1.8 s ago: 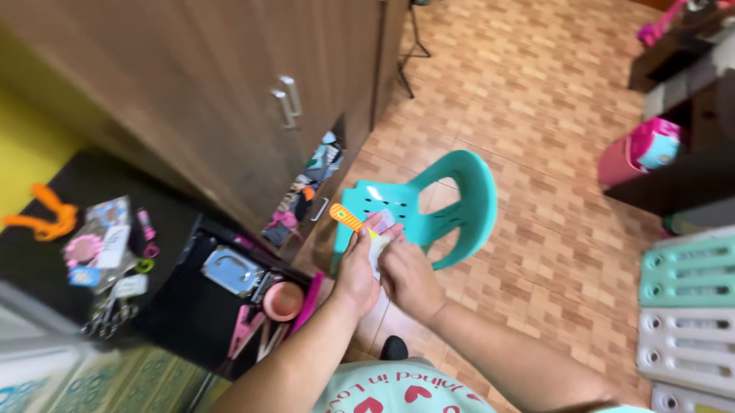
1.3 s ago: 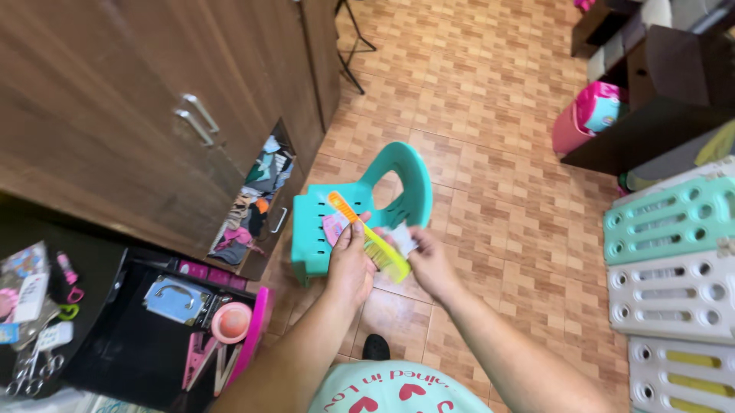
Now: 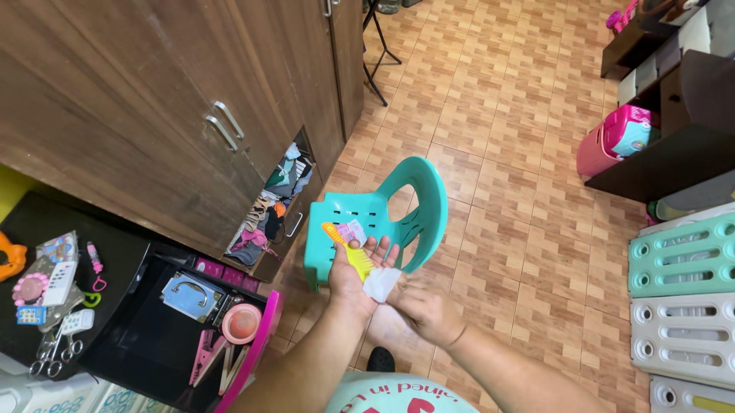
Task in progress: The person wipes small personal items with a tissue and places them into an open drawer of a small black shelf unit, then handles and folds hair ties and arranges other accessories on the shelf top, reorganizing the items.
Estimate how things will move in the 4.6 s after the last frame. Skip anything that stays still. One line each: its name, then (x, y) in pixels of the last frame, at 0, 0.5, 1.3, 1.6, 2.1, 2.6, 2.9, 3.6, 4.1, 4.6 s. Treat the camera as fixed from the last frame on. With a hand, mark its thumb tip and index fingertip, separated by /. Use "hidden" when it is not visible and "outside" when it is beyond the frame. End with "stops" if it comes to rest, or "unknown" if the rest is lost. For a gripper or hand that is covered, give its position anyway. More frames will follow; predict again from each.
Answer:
yellow comb with orange handle: (351, 254) (365, 259) (219, 291) (223, 304) (245, 298) hidden hidden hidden hidden hidden
white tissue: (381, 283) (378, 271) (292, 299) (289, 327) (289, 338) (266, 343) (258, 344) (168, 332) (189, 331) (166, 329)
left hand: (333, 241)/(356, 245) (363, 245)/(384, 257) (211, 284)/(222, 284) (215, 291)/(224, 293) (244, 287)/(244, 281) (226, 289)/(218, 283) (222, 288)/(220, 282) (91, 278)/(80, 274) (46, 280)/(23, 278) (121, 300)/(102, 299)
right hand: (397, 303)/(389, 294) (370, 285)/(361, 282) (297, 302)/(287, 299) (288, 328)/(285, 325) (287, 341)/(283, 337) (267, 339)/(262, 331) (259, 339)/(253, 331) (173, 331)/(171, 333) (191, 325)/(192, 327) (164, 311)/(162, 314)

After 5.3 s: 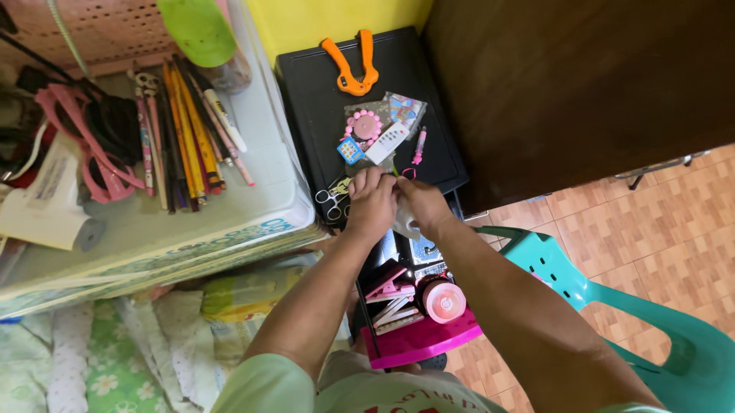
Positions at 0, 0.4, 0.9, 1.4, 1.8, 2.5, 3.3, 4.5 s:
white tissue: (404, 218) (424, 196) (481, 361) outside (521, 382) outside (510, 405) (482, 373)
green comb with hooked handle: (392, 177) (419, 161) (457, 285) (481, 332) (504, 377) (512, 359) (457, 266) (455, 285)
left hand: (397, 194)/(394, 181) (388, 209)/(377, 181) (454, 302)/(461, 301) outside (507, 372)/(499, 361) (488, 337)/(516, 361) (446, 239)/(451, 244) (457, 265)/(454, 260)
right hand: (402, 179)/(394, 189) (432, 173)/(439, 187) (494, 343)/(484, 341) outside (523, 380)/(522, 383) outside (521, 401)/(512, 390) (491, 368)/(484, 358)

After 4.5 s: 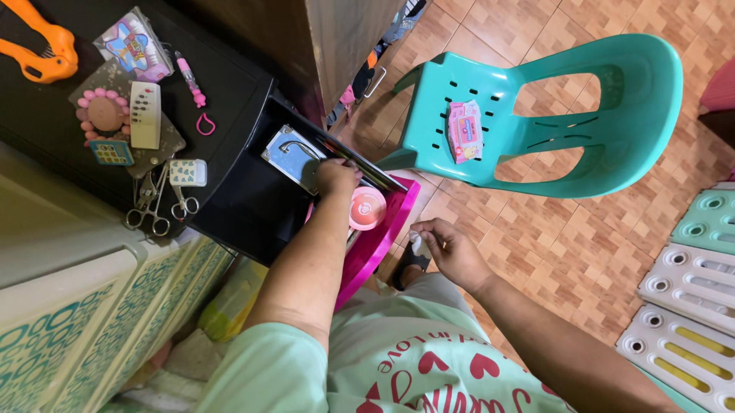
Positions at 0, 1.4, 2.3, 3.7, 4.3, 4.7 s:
white tissue: (419, 244) (380, 242) (384, 238) (384, 234) (380, 230) (392, 234)
small silver and blue case: (295, 157) (301, 153) (301, 153) (301, 156) (296, 157) (279, 162)
left hand: (357, 156)/(353, 154) (313, 178)/(272, 161) (325, 169)/(284, 160) (309, 167)/(270, 152) (317, 176)/(268, 156) (316, 172)/(263, 166)
right hand: (424, 235)/(415, 230) (387, 231)/(379, 227) (393, 230)/(385, 225) (395, 226)/(387, 221) (391, 222)/(382, 218) (404, 227)/(395, 223)

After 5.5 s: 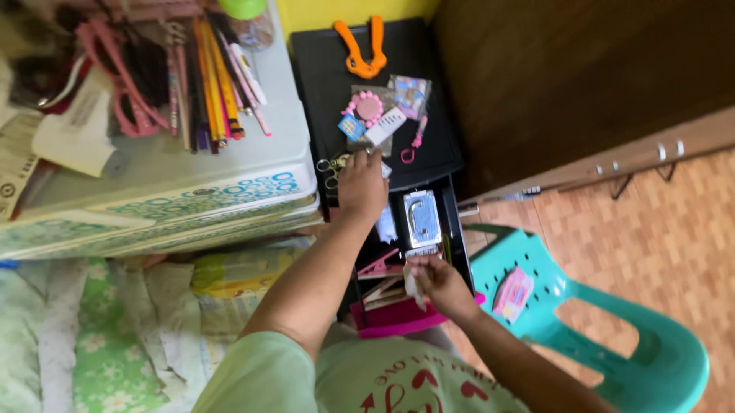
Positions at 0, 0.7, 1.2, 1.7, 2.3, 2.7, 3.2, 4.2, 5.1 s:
white tissue: (415, 283) (423, 154) (420, 145) stops
small white patterned box: (382, 170) (376, 183) (387, 166) stops
left hand: (387, 181)/(377, 148) (397, 192)/(373, 173) (409, 173)/(391, 147) (276, 121)/(226, 61) (283, 107)/(145, 22) (289, 108)/(162, 18) (287, 107)/(165, 18) (255, 80)/outside outside
right hand: (415, 272)/(410, 264) (438, 155)/(439, 137) (423, 202)/(417, 191) (285, 96)/(271, 89) outside outside outside unknown

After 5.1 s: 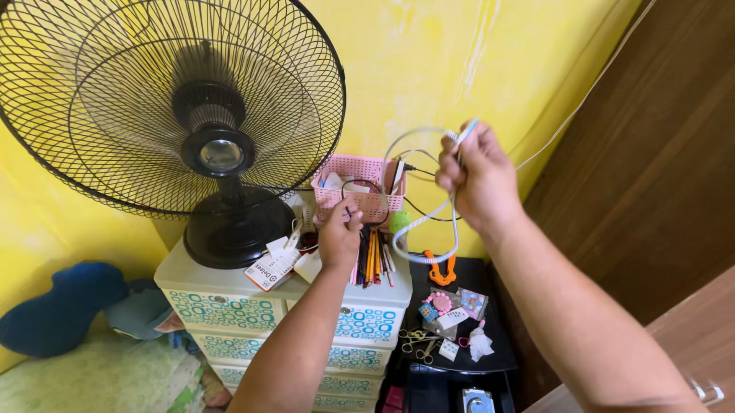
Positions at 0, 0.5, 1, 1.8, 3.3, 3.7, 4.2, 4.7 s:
white charging cable: (425, 206) (456, 247) (491, 351) outside outside outside outside outside
short black cable: (362, 197) (350, 223) (357, 247) (357, 247) hidden hidden hidden hidden
left hand: (359, 215)/(350, 198) (372, 252)/(352, 232) (420, 377)/(427, 392) outside outside outside outside outside
right hand: (466, 130)/(464, 136) (499, 172)/(496, 174) (574, 347)/(579, 351) outside outside outside outside outside

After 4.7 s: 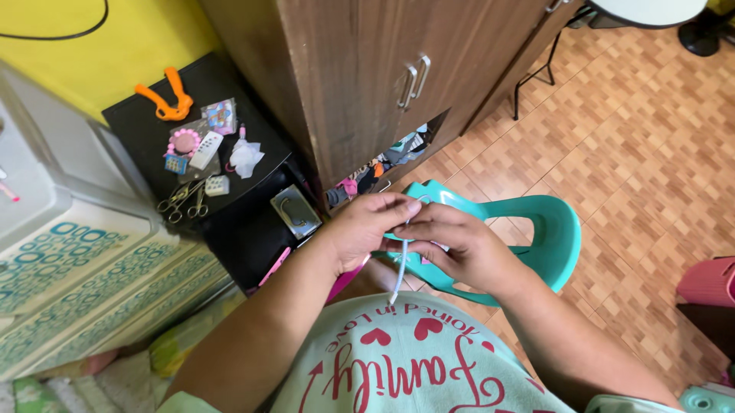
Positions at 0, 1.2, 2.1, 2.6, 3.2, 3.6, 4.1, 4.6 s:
white charging cable: (404, 247) (363, 200) (363, 219) (374, 222) (387, 225) (355, 204) (376, 225) (359, 213)
left hand: (412, 203)/(421, 210) (350, 172)/(358, 152) (357, 201)/(370, 189) (368, 211)/(394, 218) (376, 228)/(401, 229) (343, 199)/(361, 186) (365, 232)/(389, 232) (361, 215)/(374, 207)
right hand: (414, 251)/(403, 230) (408, 261)/(405, 259) (384, 281)/(386, 274) (392, 197)/(390, 205) (388, 182)/(389, 186) (383, 260)/(389, 260) (387, 203)/(383, 211) (374, 278)/(381, 271)

